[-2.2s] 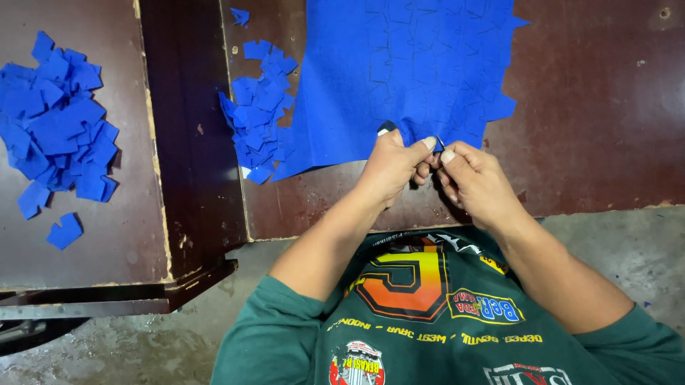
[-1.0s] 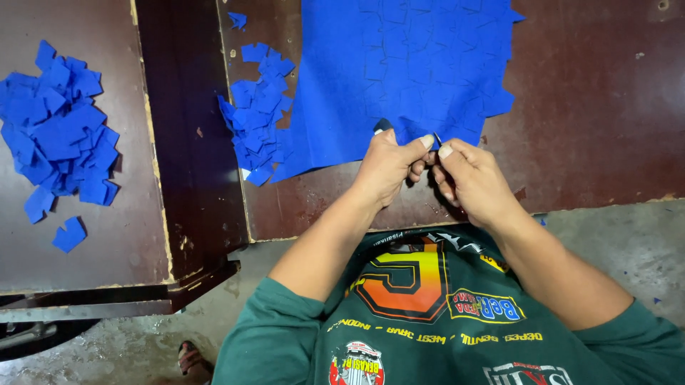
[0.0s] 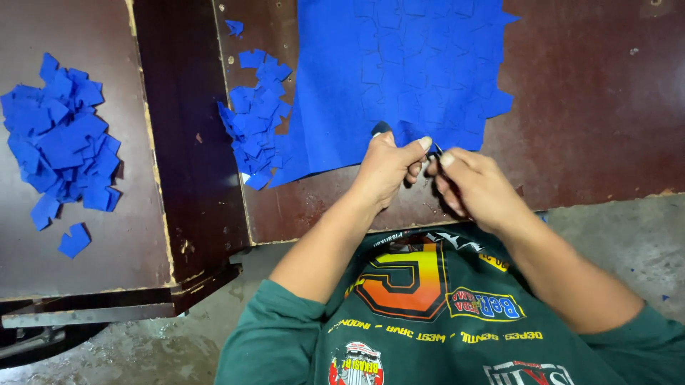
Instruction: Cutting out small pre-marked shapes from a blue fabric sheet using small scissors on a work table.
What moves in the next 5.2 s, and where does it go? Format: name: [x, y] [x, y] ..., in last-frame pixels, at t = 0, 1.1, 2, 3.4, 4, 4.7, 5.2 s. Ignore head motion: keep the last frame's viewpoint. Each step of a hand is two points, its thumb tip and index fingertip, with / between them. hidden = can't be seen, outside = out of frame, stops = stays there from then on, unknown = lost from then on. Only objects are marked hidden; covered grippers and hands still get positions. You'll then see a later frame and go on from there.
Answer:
large blue fabric sheet: [398, 73] [449, 75] [472, 55] [506, 30] [441, 27] [488, 65] [490, 67]
small red-handled scissors: [439, 155] [495, 135] [479, 141] [452, 131] [476, 35] [535, 59] [402, 144]
left hand: [431, 140]/[422, 155] [429, 148]/[425, 142] [416, 130]/[416, 119] [426, 84]/[426, 89] [385, 96]/[391, 99] [374, 97]/[379, 104] [371, 103]/[375, 109]
right hand: [441, 152]/[436, 179] [498, 138]/[481, 136] [490, 119]/[472, 117] [455, 130]/[446, 124] [494, 4]/outside [529, 71]/[548, 63] [403, 133]/[396, 131]

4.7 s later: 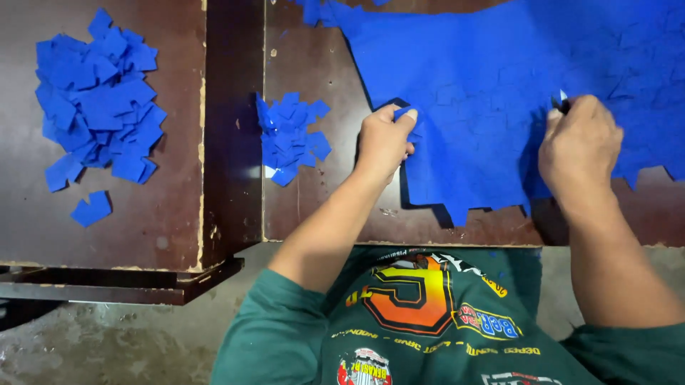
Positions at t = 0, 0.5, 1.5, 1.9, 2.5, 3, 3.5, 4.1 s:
large blue fabric sheet: [524, 102] [528, 104] [510, 104] [500, 107] [495, 110] stops
small red-handled scissors: [563, 105] [432, 161] [416, 180] [410, 179] [406, 167] [405, 161] [404, 159] [404, 152]
left hand: [413, 112]/[415, 120] [407, 118]/[408, 124] [390, 126]/[389, 129] [384, 127]/[384, 132] [386, 131]/[385, 133] [386, 132]/[384, 134] [387, 133]/[385, 134] [388, 138]/[386, 139]
right hand: [556, 114]/[574, 110] [435, 152]/[427, 148] [411, 159]/[395, 162] [408, 155]/[391, 161] [406, 155]/[391, 159] [407, 155]/[392, 161] [406, 155]/[391, 161] [405, 149]/[392, 168]

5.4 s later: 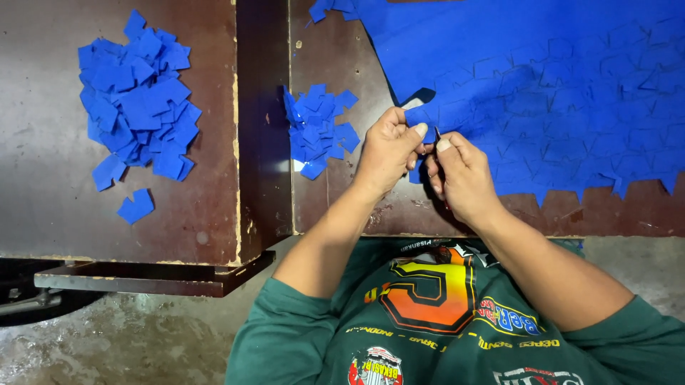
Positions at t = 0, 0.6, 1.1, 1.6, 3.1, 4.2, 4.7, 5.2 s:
large blue fabric sheet: [541, 92] [539, 91] [537, 90] [534, 91] [526, 93] [518, 100] stops
small blue fabric cutout: hidden hidden [422, 128] [420, 128] [417, 138] stops
left hand: [423, 126]/[421, 123] [422, 123]/[421, 119] [425, 136]/[425, 131] [420, 133]/[420, 130] [420, 140]/[417, 145] [417, 152]/[413, 156] [416, 146]/[414, 149] [413, 132]/[414, 140]

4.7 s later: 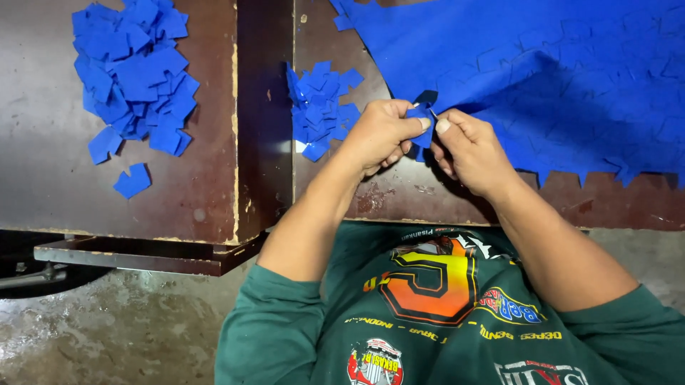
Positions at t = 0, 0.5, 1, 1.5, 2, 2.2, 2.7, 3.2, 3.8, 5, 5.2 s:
large blue fabric sheet: [535, 79] [538, 78] [537, 77] [537, 77] [537, 77] [537, 77] [538, 79] [536, 81] [538, 75] [554, 71] [615, 95]
small blue fabric cutout: [422, 123] [424, 125] [423, 119] [423, 119] [423, 117] [423, 117] [426, 125] [424, 129] [422, 122] [424, 126] [442, 80]
left hand: [423, 127]/[421, 131] [420, 113]/[421, 122] [415, 107]/[420, 116] [418, 108]/[424, 117] [415, 104]/[419, 111] [417, 104]/[419, 110] [424, 115]/[424, 122] [423, 119]/[422, 127] [417, 113]/[421, 120] [422, 118]/[424, 123] [446, 71]/[446, 76]
right hand: [438, 121]/[433, 143] [440, 120]/[430, 141] [443, 121]/[429, 136] [440, 120]/[428, 137] [440, 121]/[427, 135] [439, 121]/[426, 135] [442, 118]/[433, 139] [438, 120]/[439, 146] [441, 126]/[426, 128] [442, 122]/[426, 130] [438, 121]/[428, 137]

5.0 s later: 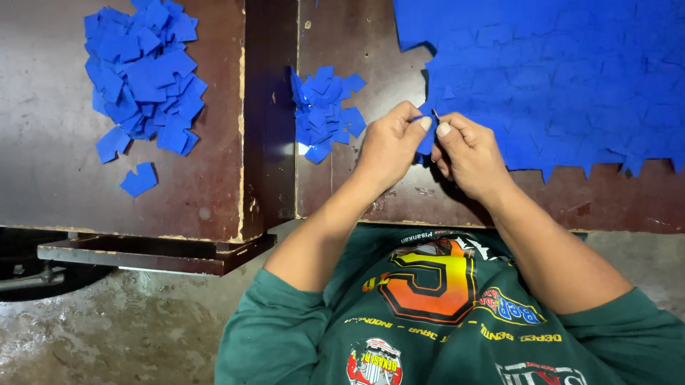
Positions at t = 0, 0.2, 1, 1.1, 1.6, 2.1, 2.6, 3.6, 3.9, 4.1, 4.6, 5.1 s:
large blue fabric sheet: [551, 79] [612, 105] stops
small red-handled scissors: [438, 122] [438, 126] [567, 46] [574, 30] [547, 38] [549, 49] [553, 42] [539, 70] [552, 67] [542, 78] [531, 79] [543, 93]
small blue fabric cutout: [425, 130] [443, 85] [473, 87] [489, 49] [504, 46] [512, 53] [514, 51] [510, 47] [499, 39] [506, 42] [513, 42] [505, 39]
left hand: [423, 122]/[425, 127] [447, 77]/[446, 82] [476, 80]/[477, 84] [488, 47]/[490, 52] [498, 43]/[497, 37] [506, 47]/[504, 42] [499, 55]/[510, 31] [509, 47]/[515, 37] [508, 44]/[509, 36] [509, 48]/[511, 39] [521, 45]/[519, 50] [516, 43]/[513, 54]
right hand: [442, 126]/[426, 134] [439, 125]/[429, 141] [588, 19]/[561, 15] [587, 21]/[561, 19] [549, 42]/[534, 33] [521, 60]/[534, 33] [553, 40]/[544, 20] [544, 67]/[526, 54] [556, 67]/[542, 50] [547, 75]/[527, 63] [537, 76]/[516, 76] [554, 73]/[533, 66]

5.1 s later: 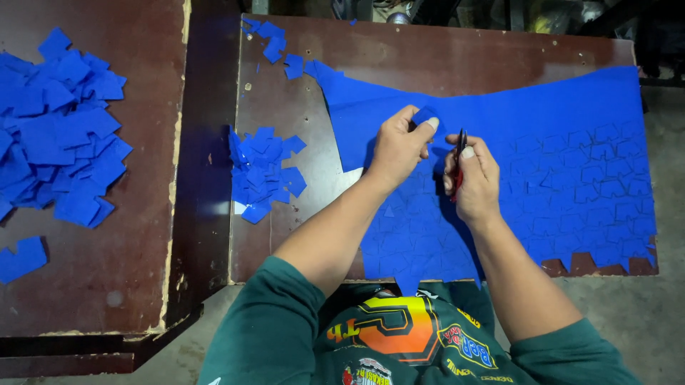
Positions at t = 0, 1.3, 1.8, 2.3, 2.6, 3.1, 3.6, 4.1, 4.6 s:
small red-handled scissors: [458, 163] [460, 161] [456, 149] [458, 147] [460, 145] [474, 159] [477, 155] [452, 152] [446, 155]
small blue fabric cutout: [426, 118] [436, 130] [443, 132] [449, 136] [448, 138] [447, 138] [444, 146] [427, 119] [431, 124]
left hand: [435, 122]/[433, 130] [433, 126]/[429, 128] [440, 128]/[435, 132] [443, 134]/[438, 137] [446, 134]/[440, 140] [443, 135]/[441, 139] [450, 145]/[450, 143] [432, 123]/[430, 119] [434, 123]/[431, 119]
right hand: [465, 148]/[449, 140] [462, 150]/[450, 132] [459, 147]/[442, 146] [463, 143]/[445, 145] [462, 143]/[445, 144] [484, 138]/[467, 132] [458, 150]/[467, 142] [456, 151]/[442, 142] [452, 151]/[435, 151]

